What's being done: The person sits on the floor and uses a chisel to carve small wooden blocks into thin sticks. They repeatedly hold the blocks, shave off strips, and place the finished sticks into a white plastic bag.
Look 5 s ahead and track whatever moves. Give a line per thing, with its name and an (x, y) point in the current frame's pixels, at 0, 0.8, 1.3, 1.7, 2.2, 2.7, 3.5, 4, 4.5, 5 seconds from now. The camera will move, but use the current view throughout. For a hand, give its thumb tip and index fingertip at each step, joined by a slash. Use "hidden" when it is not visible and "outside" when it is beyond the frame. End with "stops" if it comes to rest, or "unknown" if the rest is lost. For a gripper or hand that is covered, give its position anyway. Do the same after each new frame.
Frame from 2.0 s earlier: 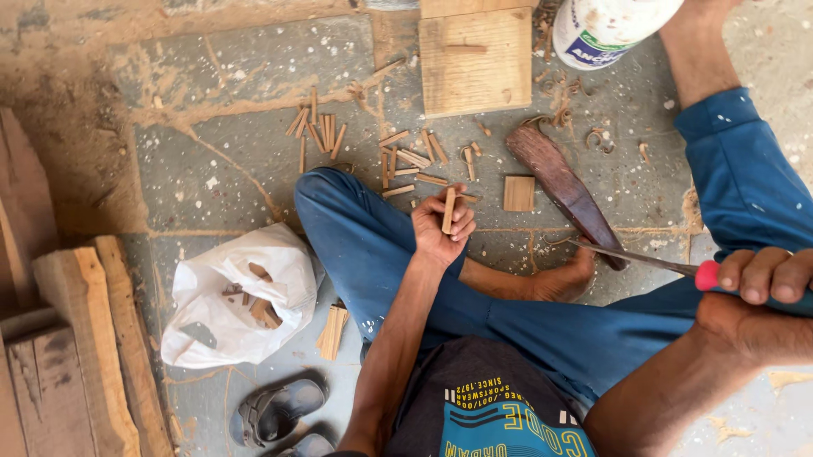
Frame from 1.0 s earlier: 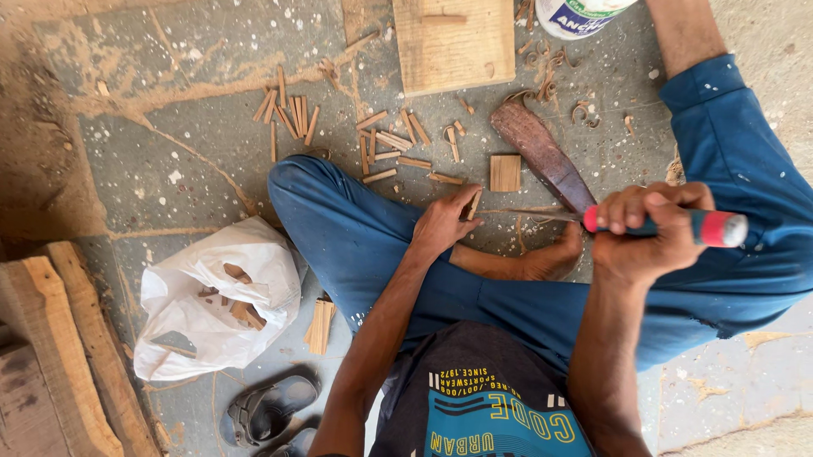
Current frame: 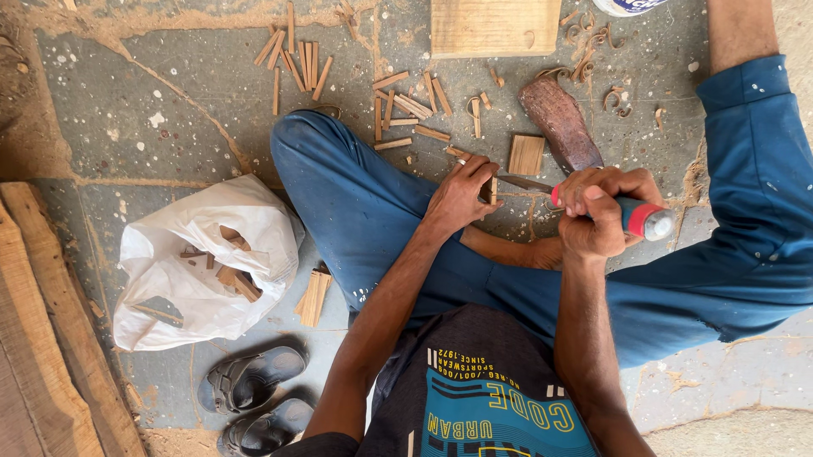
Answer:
chisel with red and teal handle: (561, 196) (568, 222) (570, 220) (576, 181) (568, 174) (621, 183) (611, 214) (646, 221) (529, 139) (651, 215)
small flat wooden block: (492, 190) (497, 191) (501, 188) (494, 179) (490, 198) (443, 174) (499, 201) (460, 193) (449, 204) (475, 178)
thin wooden strip: hidden hidden hidden hidden hidden (542, 171) (535, 188) (552, 202) hidden hidden
left hand: (499, 206)/(496, 168) (504, 196)/(501, 168) (495, 196)/(501, 162) (492, 186)/(497, 150) (488, 184)/(491, 174) (435, 167)/(419, 134) (521, 186)/(523, 181) (464, 174)/(465, 169) (438, 198)/(424, 162) (478, 186)/(475, 158)
right hand: (596, 188)/(608, 199) (547, 207)/(572, 206) (545, 204)/(560, 208) (601, 177)/(612, 186) (539, 177)/(548, 149) (572, 164)/(577, 147) (547, 199)/(560, 179) (580, 206)/(596, 181) (506, 139)/(515, 106) (655, 168)/(663, 180)

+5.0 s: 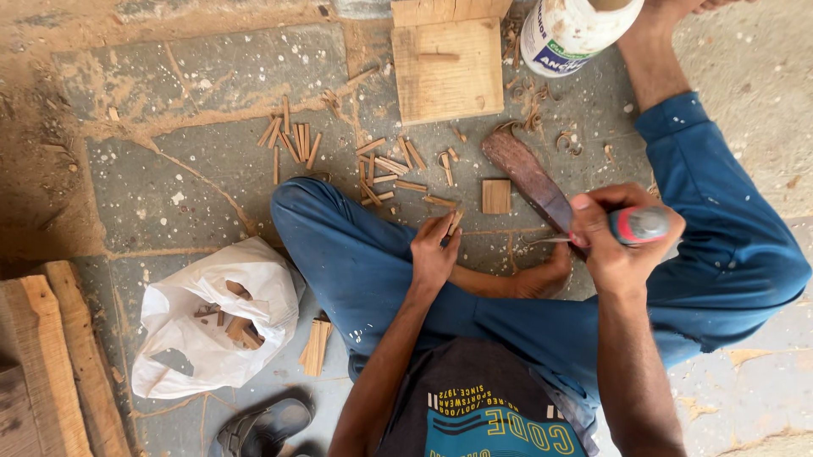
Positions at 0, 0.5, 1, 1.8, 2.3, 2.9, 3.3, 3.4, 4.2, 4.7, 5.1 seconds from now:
chisel with red and teal handle: (584, 236) (578, 234) (591, 242) (526, 219) (512, 218) (554, 215) (567, 223) (577, 241) (596, 219) (600, 236) (521, 221)
small flat wooden block: (453, 223) (455, 224) (461, 226) (471, 230) (474, 231) (503, 216) (503, 217) (509, 220) (486, 228) (471, 233) (469, 233)
left hand: (457, 230)/(450, 206) (464, 235)/(457, 211) (451, 241)/(458, 213) (472, 244)/(471, 211) (476, 244)/(476, 213) (502, 230)/(499, 206) (504, 230)/(503, 197) (507, 236)/(502, 217) (491, 256)/(508, 236) (467, 248)/(472, 215) (470, 246)/(470, 215)
right hand: (578, 197)/(588, 206) (605, 200)/(619, 224) (625, 210)/(636, 235) (545, 208)/(555, 220) (521, 205)/(533, 215) (530, 191)/(546, 199) (532, 194)/(546, 202) (533, 193)/(548, 201) (646, 216)/(646, 231) (661, 241)/(656, 253) (543, 213)/(548, 224)

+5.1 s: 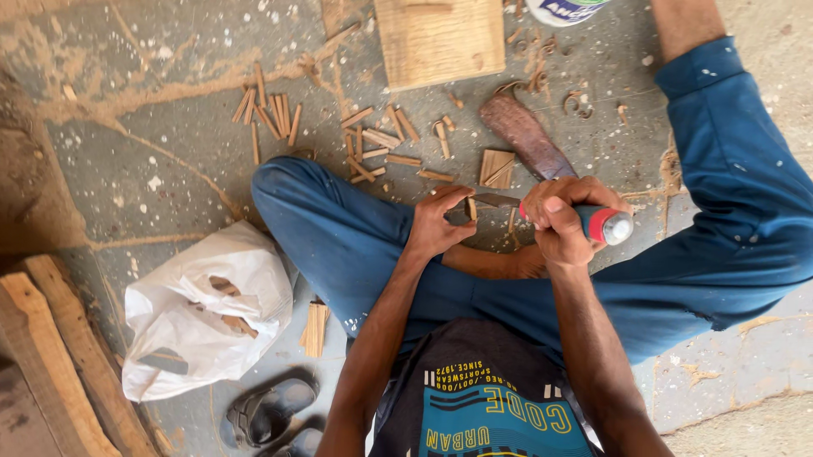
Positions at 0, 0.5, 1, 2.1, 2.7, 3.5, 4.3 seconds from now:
chisel with red and teal handle: (528, 208) (522, 208) (514, 211) (522, 197) (513, 215) (559, 245) (566, 205)
small flat wooden block: (471, 209) (477, 208) (475, 208) (462, 195) (465, 205) stops
left hand: (472, 224)/(472, 191) (478, 221)/(477, 187) (475, 220)/(473, 189) (463, 212)/(459, 174) (467, 218)/(466, 185) (477, 219)/(473, 190) (465, 211)/(467, 173)
right hand: (554, 200)/(559, 210) (546, 197)/(553, 207) (524, 204)/(537, 210) (544, 184)/(553, 187) (533, 208)/(538, 216) (519, 201)/(527, 192) (613, 187)/(619, 189)

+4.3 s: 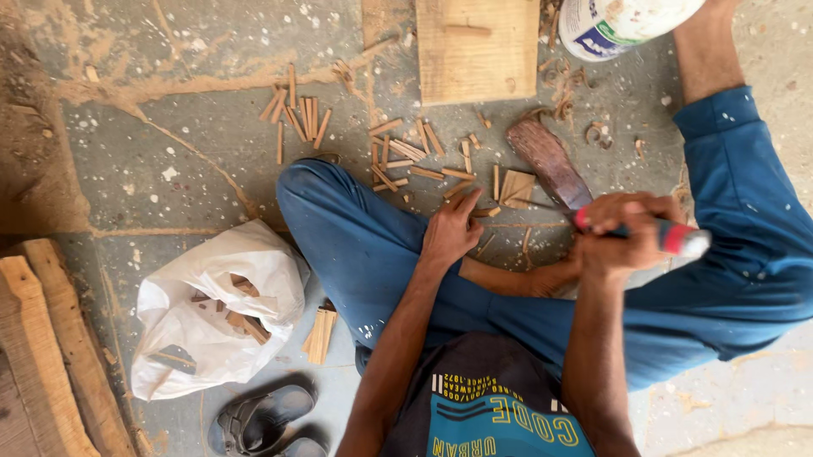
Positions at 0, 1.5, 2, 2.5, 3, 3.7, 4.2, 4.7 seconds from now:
chisel with red and teal handle: (584, 221) (558, 231) (542, 234) (531, 253) (527, 245) (539, 233) (535, 235) (538, 248)
left hand: (476, 221)/(480, 185) (492, 225)/(497, 205) (489, 225)/(495, 208) (485, 224)/(489, 208) stops
right hand: (632, 206)/(637, 209) (590, 224)/(598, 231) (555, 226)/(560, 231) (510, 238)/(529, 241) (513, 224)/(524, 225) (559, 232)/(566, 238) (552, 232)/(562, 238) (532, 240)/(541, 245)

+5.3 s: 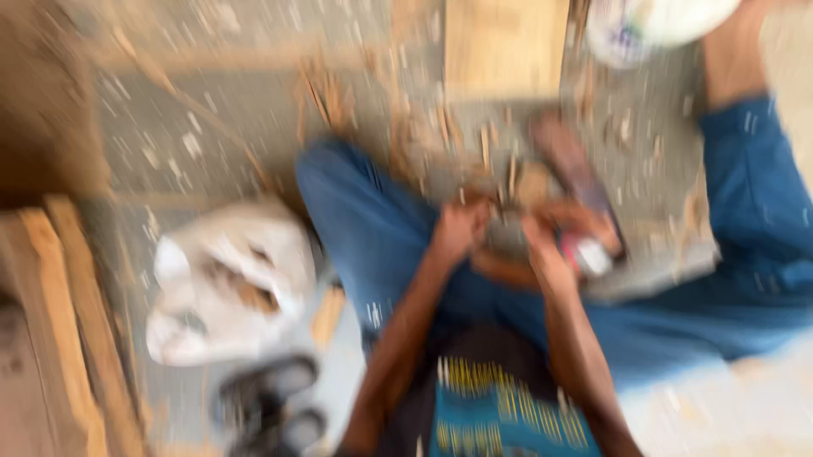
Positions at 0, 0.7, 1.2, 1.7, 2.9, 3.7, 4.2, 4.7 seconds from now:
chisel with red and teal handle: (559, 239) (634, 230) (640, 234) (659, 239) (723, 335) (715, 338) stops
small flat wooden block: (484, 200) (472, 188) (464, 185) (460, 184) hidden hidden hidden hidden
bunch of thin wooden sticks: hidden hidden hidden hidden hidden (501, 182) (482, 167) (462, 153)
left hand: (490, 208)/(493, 197) (473, 183)/(471, 160) (464, 176)/(466, 162) (459, 178)/(464, 154) (478, 182)/(466, 184) (510, 188)/(498, 174) (493, 177)/(498, 180) (472, 158)/(462, 168)
right hand: (529, 217)/(538, 218) (715, 221)/(715, 230) (721, 222)/(720, 236) (755, 230)/(741, 246) outside/(781, 362) (811, 380)/(780, 366) outside/(778, 361) outside/(778, 356)

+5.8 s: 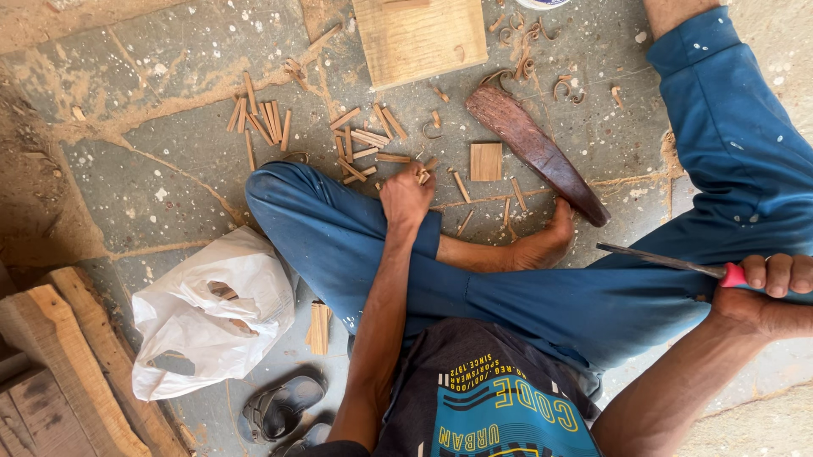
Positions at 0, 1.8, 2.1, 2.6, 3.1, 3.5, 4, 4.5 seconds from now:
chisel with red and teal handle: (733, 274) (746, 263) (736, 271) (727, 273) (581, 207) (449, 175) (450, 158) (456, 152)
bunch of thin wooden sticks: (424, 173) (385, 152) (385, 140) (366, 141) stops
left hand: (428, 173)/(420, 165) (353, 128)/(325, 157) (422, 170)/(391, 143) (424, 177)/(415, 162) (531, 230)/(533, 227) (419, 157)/(424, 168) (356, 292)/(346, 291) (351, 320)/(326, 320)
right hand: outside/(802, 293) outside/(796, 283) outside/(801, 290) outside/(790, 293) (690, 219)/(643, 211) (495, 178)/(491, 185) (489, 175)/(476, 183) (533, 156)/(516, 168)

